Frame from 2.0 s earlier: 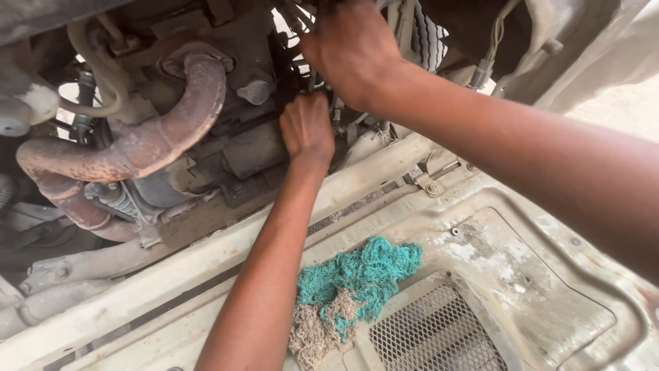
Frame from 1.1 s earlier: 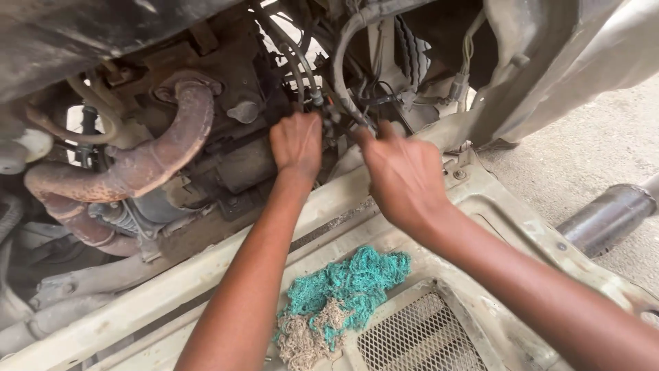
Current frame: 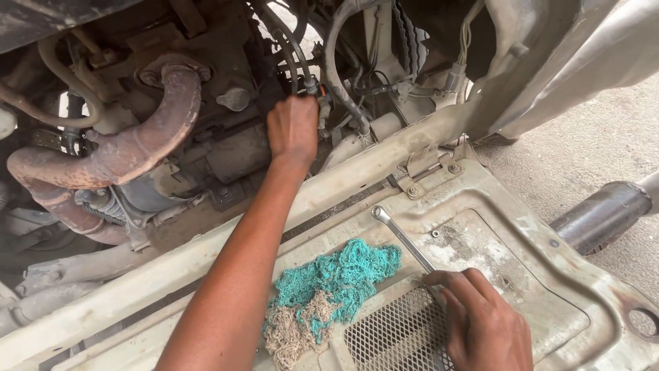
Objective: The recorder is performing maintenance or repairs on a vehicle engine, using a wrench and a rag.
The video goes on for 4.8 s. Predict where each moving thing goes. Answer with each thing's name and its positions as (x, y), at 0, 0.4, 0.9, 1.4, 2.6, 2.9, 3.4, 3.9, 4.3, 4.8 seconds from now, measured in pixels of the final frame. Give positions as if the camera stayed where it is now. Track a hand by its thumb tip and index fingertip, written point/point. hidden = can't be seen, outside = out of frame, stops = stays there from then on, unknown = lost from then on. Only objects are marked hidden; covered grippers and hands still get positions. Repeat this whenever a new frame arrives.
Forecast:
silver ring wrench: (420, 258) (419, 264) (422, 264) (426, 271) (419, 267) (416, 270) (422, 281) (290, 82) (275, 43) (298, 47)
left hand: (300, 111)/(305, 113) (300, 113)/(305, 115) (299, 114)/(303, 113) (299, 112)/(303, 101) (303, 114)/(299, 102) (294, 101)/(295, 95) (295, 128)/(305, 120) (302, 114)/(307, 119) stops
right hand: (437, 292)/(429, 278) (443, 292)/(435, 267) (447, 295)/(436, 266) (443, 297)/(436, 267) (445, 298)/(431, 273) (439, 301)/(427, 274) (442, 297)/(438, 280) (297, 99)/(284, 88) (279, 30)/outside (303, 13)/outside

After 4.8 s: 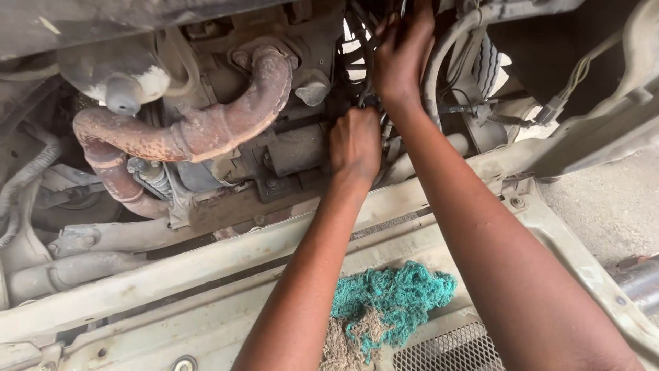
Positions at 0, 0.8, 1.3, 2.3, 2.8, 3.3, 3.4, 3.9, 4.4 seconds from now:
silver ring wrench: (381, 52) (374, 63) (374, 61) (417, 160) (427, 170) (427, 138) (415, 127) (386, 50) (393, 48)
right hand: (395, 18)/(402, 0) (381, 25)/(371, 35) (403, 16)/(390, 34) (413, 154)/(401, 145) (422, 166)/(412, 155) (413, 130)/(411, 119) (404, 124)/(404, 117) (383, 63)/(389, 38) (379, 70)/(403, 35)

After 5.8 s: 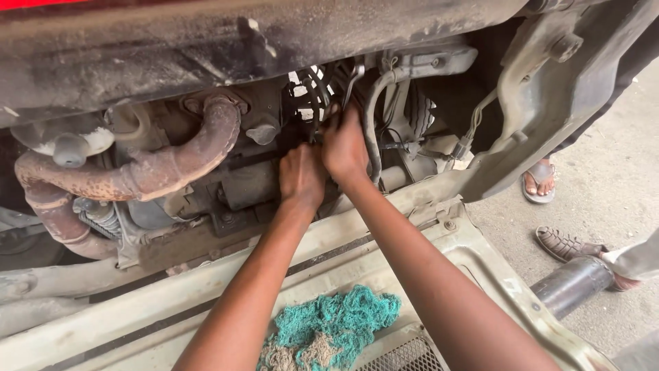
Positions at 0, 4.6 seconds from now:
silver ring wrench: (345, 103) (520, 365)

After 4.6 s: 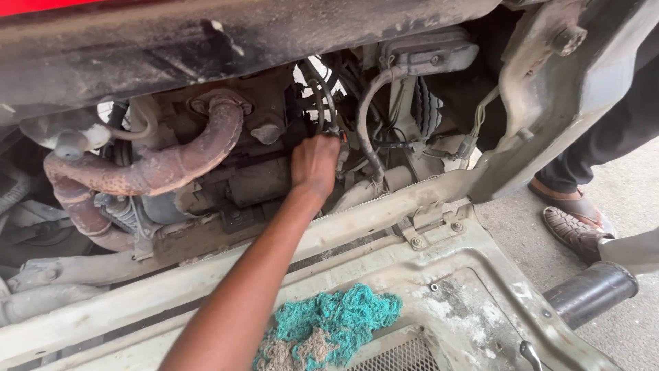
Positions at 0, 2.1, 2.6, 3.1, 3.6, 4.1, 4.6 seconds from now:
silver ring wrench: (539, 366) (539, 366) (539, 366) (438, 275) (342, 169) (343, 164) (342, 150)
left hand: (322, 152)/(327, 154) (319, 151)/(325, 153) (315, 151)/(322, 150) (322, 145)/(327, 148) (327, 146)/(328, 142) (331, 142)/(334, 145) (332, 125)/(341, 134)

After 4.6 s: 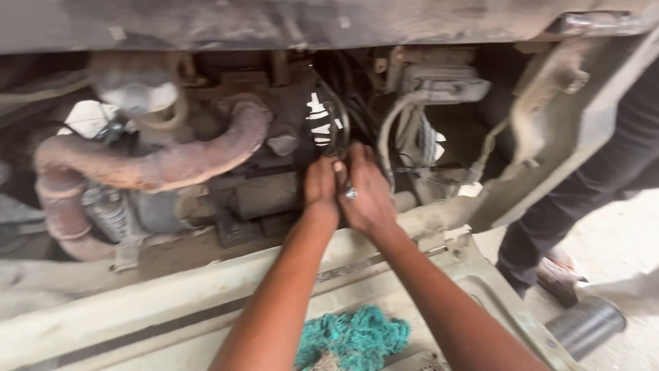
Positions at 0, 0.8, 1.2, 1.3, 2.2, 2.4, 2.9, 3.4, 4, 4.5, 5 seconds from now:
silver ring wrench: (347, 180) (325, 194) (347, 181) (347, 179) (353, 180) (351, 181) (353, 181) (356, 183) (348, 185) (348, 184) (343, 188)
left hand: (337, 156)/(343, 166) (327, 174)/(325, 177) (338, 164)/(337, 172) (337, 166)/(337, 174) (340, 167)/(340, 176) (337, 170)/(338, 179) (332, 177)/(334, 176) (338, 167)/(341, 176) (331, 172)/(334, 179) (329, 169)/(331, 176) (328, 154)/(323, 152)
right hand: (340, 163)/(350, 157) (330, 194)/(334, 180) (331, 162)/(336, 153) (330, 162)/(337, 156) (330, 163)/(332, 155) (330, 165)/(332, 157) (331, 165)/(335, 156) (333, 164)/(333, 153) (335, 166)/(336, 154) (337, 165)/(343, 153) (343, 181)/(346, 178)

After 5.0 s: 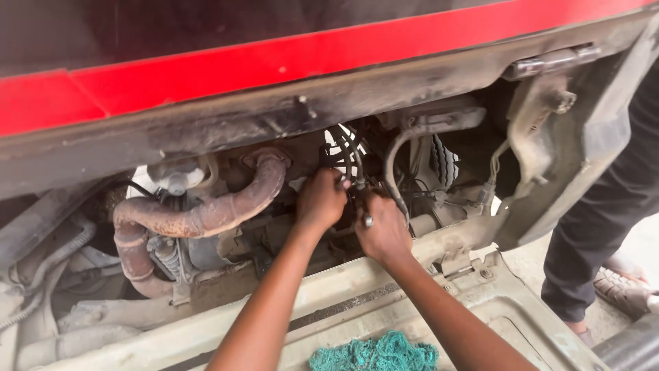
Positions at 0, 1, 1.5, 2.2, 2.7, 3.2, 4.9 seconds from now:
silver ring wrench: (366, 212) (426, 280) hidden hidden hidden (487, 265) (352, 154)
left hand: (346, 183)/(341, 182) (350, 205)/(354, 197) (362, 215)/(371, 195) (348, 206)/(348, 208) (358, 200)/(360, 198) (358, 195)/(359, 203) (354, 201)/(348, 177)
right hand: (361, 207)/(365, 204) (423, 275)/(414, 273) unknown

